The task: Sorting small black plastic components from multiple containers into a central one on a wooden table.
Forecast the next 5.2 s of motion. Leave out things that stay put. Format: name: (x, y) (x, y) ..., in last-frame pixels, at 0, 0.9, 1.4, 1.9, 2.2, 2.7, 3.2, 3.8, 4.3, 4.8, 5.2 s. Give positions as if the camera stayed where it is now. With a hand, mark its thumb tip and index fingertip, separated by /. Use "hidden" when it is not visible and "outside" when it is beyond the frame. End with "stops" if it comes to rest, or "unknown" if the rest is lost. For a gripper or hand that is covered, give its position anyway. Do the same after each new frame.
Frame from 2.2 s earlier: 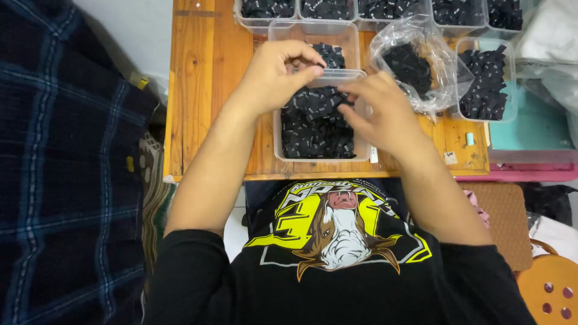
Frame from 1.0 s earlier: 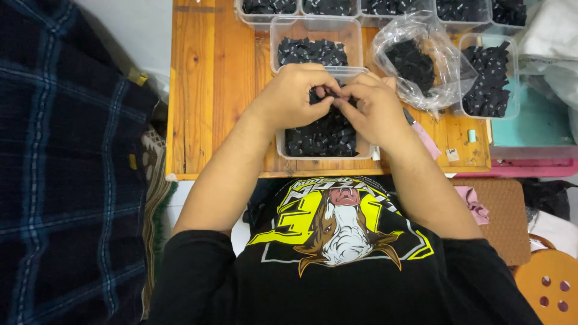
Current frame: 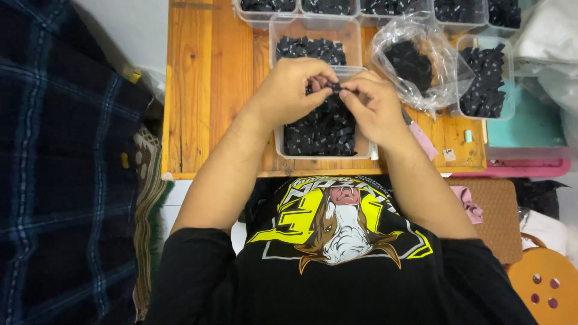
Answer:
small black label: hidden hidden hidden hidden hidden hidden (331, 89) (330, 86) (343, 75) (346, 68) (382, 66)
left hand: (329, 92)/(336, 84) (333, 100)/(343, 81) (328, 89)/(327, 93) (313, 47)/(314, 43) (315, 76)/(326, 73) (310, 108)/(311, 112) (321, 92)/(323, 84) (326, 93)/(332, 77) (335, 87)/(337, 78) (342, 77)/(340, 76) (372, 73)/(373, 72)
right hand: (341, 91)/(336, 90) (331, 98)/(337, 98) (331, 100)/(336, 99) (330, 104)/(333, 106) (334, 109)/(338, 107) (337, 103)/(340, 103) (340, 92)/(340, 90) (338, 91)/(337, 91) (352, 78)/(352, 75) (399, 96)/(399, 81) (404, 139)/(414, 120)

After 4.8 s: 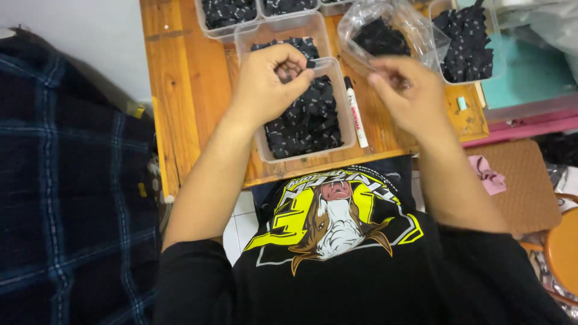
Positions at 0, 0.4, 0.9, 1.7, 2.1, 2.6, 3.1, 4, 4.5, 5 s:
pink-handled thread snips: (402, 112) (400, 109) (417, 93) (401, 83) (401, 82) (400, 82) (406, 97) (384, 118) stops
small black label: (310, 65) (345, 54) (370, 51) (377, 55) (376, 56) (377, 58) (355, 32) (290, 35) hidden hidden
left hand: (308, 74)/(305, 74) (337, 64)/(338, 63) (364, 54)/(370, 55) (371, 60)/(371, 66) (370, 61)/(358, 71) (371, 61)/(373, 68) (352, 41)/(365, 13) (291, 47)/(291, 25) (309, 103)/(319, 90) (314, 105)/(313, 101)
right hand: (373, 79)/(371, 65) (394, 120)/(401, 99) (406, 99)/(404, 84) (392, 84)/(390, 74) (392, 82)/(388, 73) (394, 83)/(389, 75) (395, 100)/(397, 83) (379, 119)/(382, 102) stops

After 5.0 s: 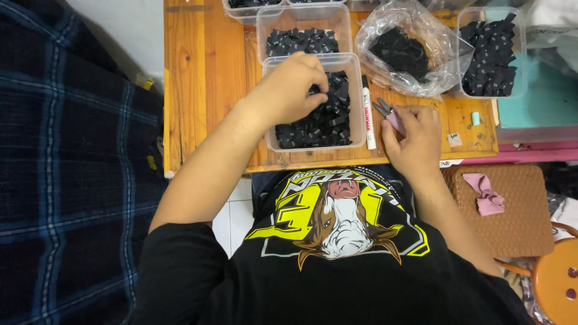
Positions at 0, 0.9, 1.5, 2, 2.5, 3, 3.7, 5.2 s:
small black label: (316, 89) (296, 34) hidden hidden hidden hidden hidden hidden
left hand: (326, 99)/(325, 94) (306, 38)/(302, 26) (322, 97)/(338, 83) (328, 67)/(336, 54) (317, 46)/(318, 37) (311, 37)/(309, 28) (301, 30)/(305, 24) (289, 49)/(296, 45)
right hand: (387, 122)/(394, 106) (386, 123)/(394, 106) (384, 122)/(393, 106) (392, 117)/(398, 108) (406, 311)/(390, 273) (323, 296)/(312, 293) (305, 165)/(297, 140) (322, 102)/(324, 89)

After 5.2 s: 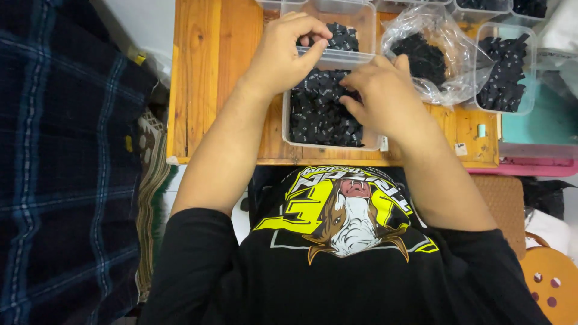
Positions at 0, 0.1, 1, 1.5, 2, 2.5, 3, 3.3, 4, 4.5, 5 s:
small black label: hidden hidden hidden hidden hidden (336, 44) (337, 40) (326, 32) hidden hidden hidden
left hand: (322, 41)/(330, 38) (324, 43)/(331, 40) (351, 76)/(351, 69) (338, 59)/(341, 59) (322, 24)/(319, 31) (332, 37)/(331, 40) (334, 47)/(337, 32) (327, 35)/(329, 29) (326, 34)/(332, 27) (333, 74)/(333, 70) (334, 67)/(334, 69)
right hand: (343, 100)/(345, 87) (335, 98)/(352, 90) (345, 76)/(347, 76) (362, 65)/(358, 65) (344, 82)/(346, 71) (340, 52)/(341, 37) (336, 51)/(342, 59) (341, 59)/(341, 51) (335, 92)/(331, 87) (344, 72)/(341, 54) (343, 68)/(343, 45)

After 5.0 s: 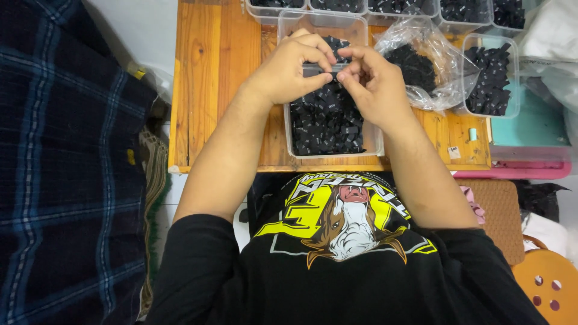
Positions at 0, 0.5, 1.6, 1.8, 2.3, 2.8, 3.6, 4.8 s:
small black label: (335, 75) (328, 61) hidden hidden hidden hidden hidden hidden
left hand: (331, 75)/(331, 77) (328, 62)/(329, 66) (323, 54)/(329, 35) (325, 57)/(332, 44) (330, 99)/(320, 92) (330, 81)/(325, 84) (314, 46)/(315, 6) (328, 69)/(324, 68)
right hand: (339, 76)/(339, 54) (342, 84)/(339, 49) (335, 105)/(320, 88) (335, 102)/(331, 99) (336, 91)/(335, 89) (333, 86)/(336, 88) (320, 110)/(328, 80) (344, 84)/(343, 69)

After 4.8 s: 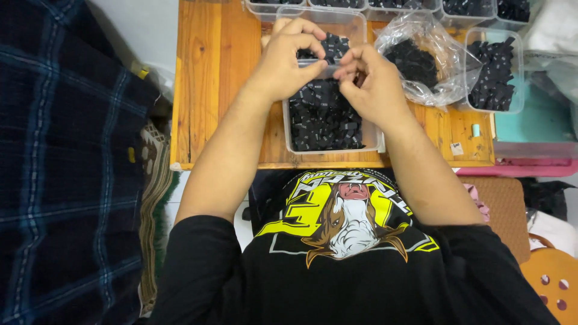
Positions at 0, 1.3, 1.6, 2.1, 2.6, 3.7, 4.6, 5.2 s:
small black label: hidden (327, 80) (329, 71) (331, 63) (317, 41) hidden hidden hidden
small black label: hidden hidden hidden hidden hidden hidden (333, 68) (315, 40)
left hand: (327, 65)/(322, 63) (329, 85)/(321, 87) (329, 72)/(324, 74) (328, 69)/(323, 69) (322, 47)/(317, 54) (328, 60)/(325, 61) (332, 75)/(334, 64) (314, 42)/(317, 41)
right hand: (344, 79)/(342, 65) (331, 80)/(331, 80) (334, 73)/(338, 73) (347, 62)/(337, 62) (323, 94)/(342, 96) (321, 102)/(322, 78) (336, 73)/(338, 74) (321, 97)/(322, 76)

